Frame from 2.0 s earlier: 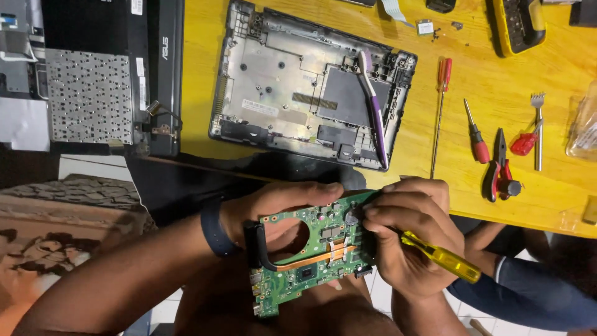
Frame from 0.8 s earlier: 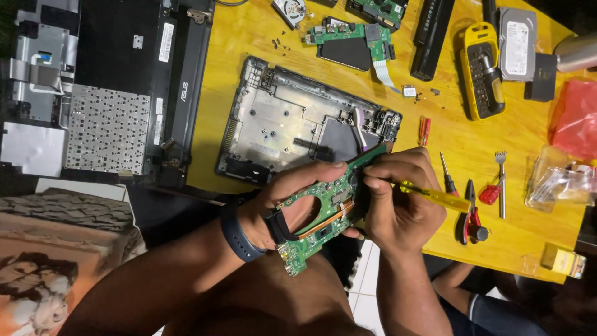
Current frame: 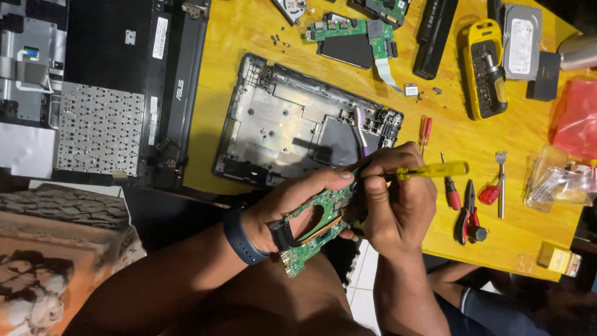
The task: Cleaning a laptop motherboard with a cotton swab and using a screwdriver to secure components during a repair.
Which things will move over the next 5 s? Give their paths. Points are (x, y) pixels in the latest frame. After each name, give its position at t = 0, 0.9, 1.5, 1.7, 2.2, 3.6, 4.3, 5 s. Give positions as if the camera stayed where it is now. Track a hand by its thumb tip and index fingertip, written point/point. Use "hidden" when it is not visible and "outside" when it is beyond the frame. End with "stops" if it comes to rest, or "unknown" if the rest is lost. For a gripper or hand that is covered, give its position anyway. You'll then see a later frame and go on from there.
green laptop motherboard with copper heat pipe: (326, 216) (336, 210) (301, 220) (302, 219) (287, 216) (289, 173) (283, 191) (504, 152)
screwdriver with translucent yellow handle: (418, 172) (466, 206) (346, 228) (362, 225) (340, 221) (370, 72) (395, 231) (570, 258)
silver coin cell battery: hidden (355, 174) hidden hidden hidden hidden (351, 32) (351, 32)
left hand: (347, 176)/(382, 164) (354, 185)/(381, 172) (330, 191)/(352, 165) (330, 185)/(352, 160) (300, 175)/(324, 170) (279, 124)/(324, 109) (277, 144)/(331, 137) unknown
right hand: (379, 174)/(368, 176) (422, 179)/(420, 175) (329, 190)/(339, 178) (332, 189)/(339, 182) (306, 182)/(311, 170) (361, 48)/(358, 55) (354, 200)/(345, 192) (543, 185)/(530, 171)

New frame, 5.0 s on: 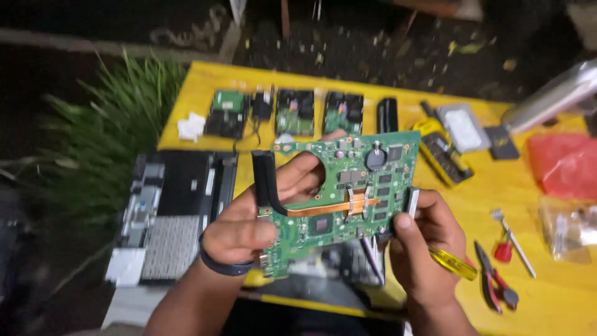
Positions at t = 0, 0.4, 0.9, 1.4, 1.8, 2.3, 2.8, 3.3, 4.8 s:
green laptop motherboard with copper heat pipe: (338, 199) (332, 202) (328, 195) (314, 183) (311, 180) (308, 175) (302, 169) (314, 182) (312, 178)
screwdriver with translucent yellow handle: (442, 258) (453, 214) (445, 183) (377, 176) (377, 176) (380, 174) stops
left hand: (271, 230)/(314, 161) (295, 215)/(306, 183) (299, 185)/(334, 169) (286, 182)/(304, 194) (282, 182)/(302, 189) (279, 175)/(318, 163) (281, 183)/(293, 159) (291, 193)/(312, 181) (289, 183)/(325, 160)
right hand: (402, 216)/(401, 211) (413, 201)/(417, 197) (431, 188)/(420, 184) (353, 176)/(362, 171) (355, 180)/(358, 173) (356, 175)/(364, 170) (356, 174)/(366, 168) (354, 172)/(364, 167) (358, 169)/(366, 168)

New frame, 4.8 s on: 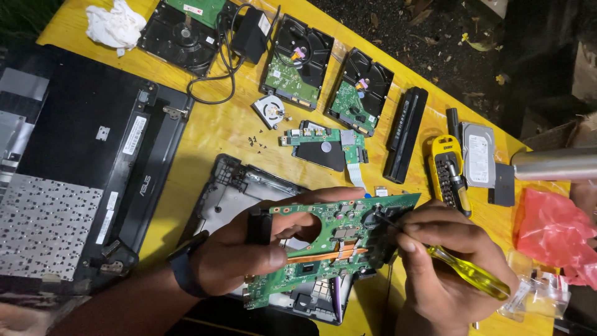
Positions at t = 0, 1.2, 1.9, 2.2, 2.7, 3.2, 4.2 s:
green laptop motherboard with copper heat pipe: (333, 245) (334, 248) (332, 249) (333, 249) (336, 250) (345, 250) (352, 253)
screwdriver with translucent yellow handle: (448, 259) (448, 261) (449, 263) (448, 263) (460, 266) (486, 240) (462, 226)
left hand: (292, 258)/(357, 202) (290, 258)/(351, 204) (286, 264)/(350, 204) (290, 260)/(353, 208) (284, 248)/(316, 209) (297, 244)/(328, 238) (298, 240)/(325, 209)
right hand: (404, 235)/(417, 236) (403, 240)/(418, 238) (405, 242)/(422, 241) (406, 242)/(415, 239) (414, 248)/(420, 237) (456, 242)/(439, 224) (414, 221)/(407, 216)

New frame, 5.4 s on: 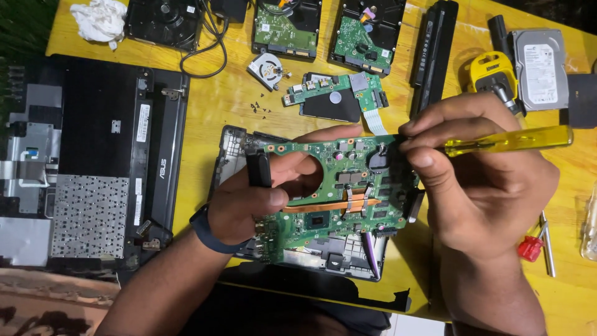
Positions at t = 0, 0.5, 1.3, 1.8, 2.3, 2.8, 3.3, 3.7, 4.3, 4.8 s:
green laptop motherboard with copper heat pipe: (340, 194) (340, 198) (333, 201) (330, 201) (328, 198) (331, 199) (331, 192) (330, 195) (327, 194) (332, 195)
screwdriver with translucent yellow handle: (479, 146) (485, 146) (481, 158) (496, 154) (497, 160) (501, 183) (509, 155) (518, 167) (509, 173) (492, 155)
left hand: (290, 195)/(354, 130) (281, 193)/(306, 152) (280, 200)/(355, 138) (279, 192)/(289, 193) (280, 191)/(292, 187) (282, 196)/(354, 139) (282, 187)/(348, 126) (275, 194)/(304, 173) (279, 191)/(301, 174) (284, 196)/(351, 138)
right hand: (414, 144)/(409, 148) (419, 148)/(415, 147) (412, 161)/(410, 155) (437, 170)/(424, 157) (429, 163)/(423, 149) (438, 191)/(429, 177) (454, 162)/(448, 155) (469, 186)/(451, 169) (448, 174)/(444, 161) (423, 167)/(419, 156)

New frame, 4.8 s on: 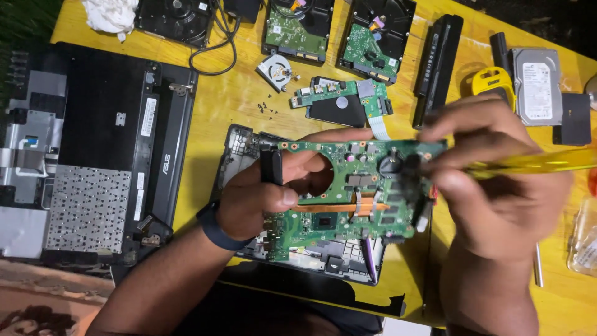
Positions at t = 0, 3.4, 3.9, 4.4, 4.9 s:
green laptop motherboard with copper heat pipe: (348, 199) (333, 175) (355, 171) (338, 172) (332, 172)
screwdriver with translucent yellow handle: (507, 167) hidden (388, 247) (401, 253) (362, 258)
left hand: (304, 197)/(365, 144) (276, 156)/(300, 168) (288, 153)/(322, 120) (271, 158)/(311, 124) (262, 155)/(307, 123)
right hand: (439, 175)/(434, 164) (419, 296)/(407, 288) (355, 243)/(359, 226) (367, 241)/(364, 218) (336, 251)/(338, 232)

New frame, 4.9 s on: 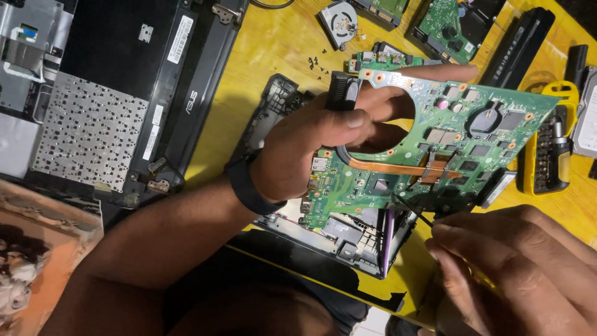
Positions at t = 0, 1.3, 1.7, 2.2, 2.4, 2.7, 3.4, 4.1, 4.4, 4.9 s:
screwdriver with translucent yellow handle: (470, 269) (458, 272) (485, 284) (456, 272) (449, 276) (450, 273) (451, 271) (470, 262) (480, 264) (542, 279)
left hand: (359, 114)/(389, 89) (357, 119)/(387, 85) (354, 121)/(388, 88) (358, 123)/(393, 90) (361, 124)/(401, 90) (359, 124)/(394, 89) (363, 127)/(396, 95) (367, 131)/(408, 96) (379, 135)/(472, 93) (360, 126)/(390, 92)
right hand: (432, 253)/(433, 230) (416, 254)/(422, 233) (436, 264)/(435, 240) (406, 242)/(414, 224) (405, 250)/(414, 233) (403, 241)/(414, 232) (403, 240)/(414, 227) (425, 230)/(432, 215) (434, 230)/(444, 217) (516, 268)/(501, 242)

